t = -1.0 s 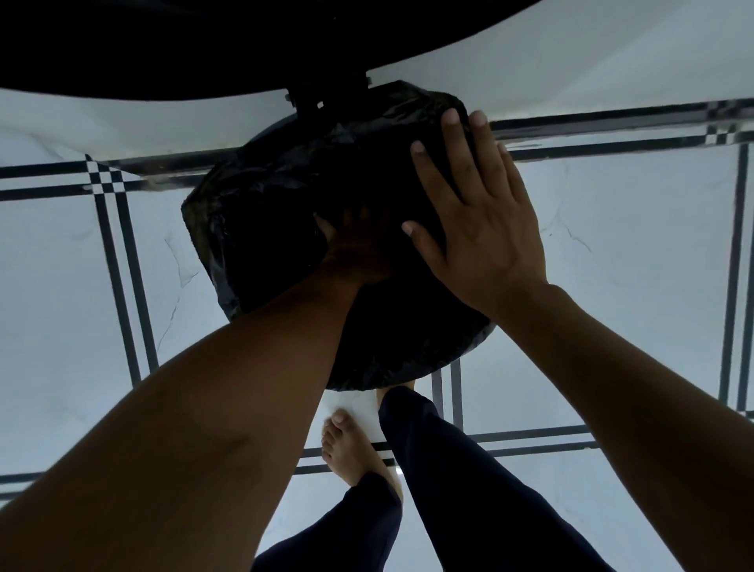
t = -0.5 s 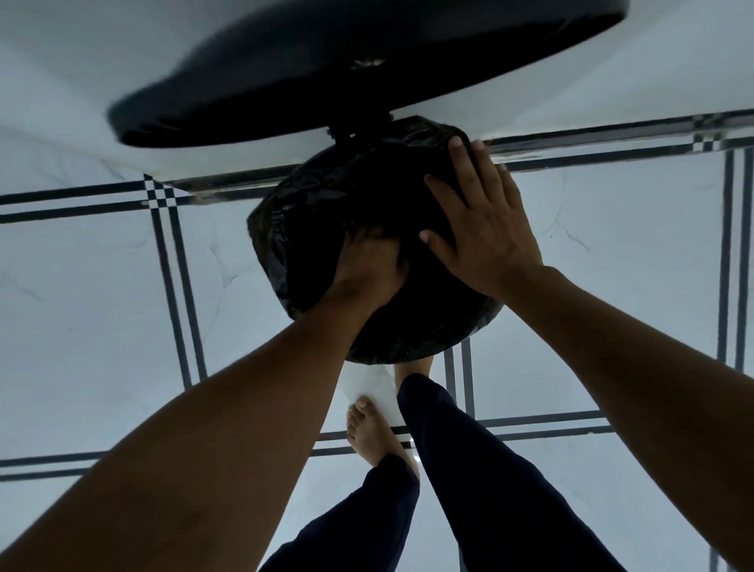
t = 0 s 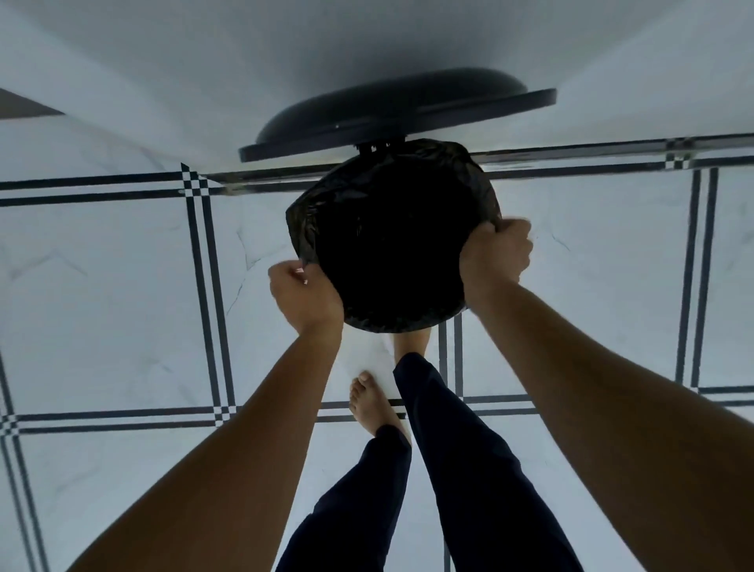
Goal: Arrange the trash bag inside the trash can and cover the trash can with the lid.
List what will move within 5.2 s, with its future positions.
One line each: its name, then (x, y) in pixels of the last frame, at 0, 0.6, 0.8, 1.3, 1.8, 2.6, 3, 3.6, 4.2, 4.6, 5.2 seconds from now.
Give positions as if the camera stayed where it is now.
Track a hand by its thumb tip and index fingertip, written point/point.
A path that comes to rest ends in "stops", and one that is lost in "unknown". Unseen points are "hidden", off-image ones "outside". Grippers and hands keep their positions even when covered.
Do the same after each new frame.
left hand: (305, 273)/(306, 267) (324, 317)/(335, 303) (339, 311)/(358, 305) (336, 302)/(352, 289) (311, 286)/(326, 281) (297, 233)/(312, 240) (292, 206)/(305, 204) (309, 169)/(319, 189) (325, 159)/(333, 186) (262, 184)/(283, 204) (278, 235)/(304, 242)
right hand: (496, 229)/(500, 226) (501, 289)/(472, 285) (480, 297)/(451, 292) (476, 289)/(457, 279) (477, 262)/(477, 265) (502, 192)/(491, 198) (483, 163)/(476, 175) (434, 132)/(441, 145) (437, 128)/(439, 159) (491, 152)/(489, 163) (507, 197)/(500, 209)

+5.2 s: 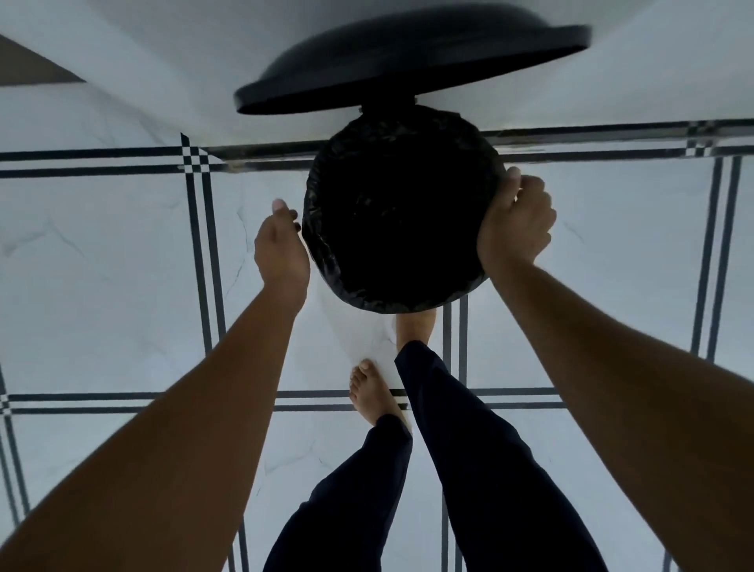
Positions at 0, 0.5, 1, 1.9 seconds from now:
black plastic trash bag: (402, 209) (399, 242) (399, 242) hidden
round black trash can lid: (412, 59) (412, 59) (403, 48) (405, 204)
left hand: (280, 204)/(307, 215) (333, 170)/(330, 154) (368, 8)/outside (387, 284)/(376, 238)
right hand: (524, 170)/(515, 185) (411, 204)/(431, 154) (441, 5)/outside (421, 278)/(431, 235)

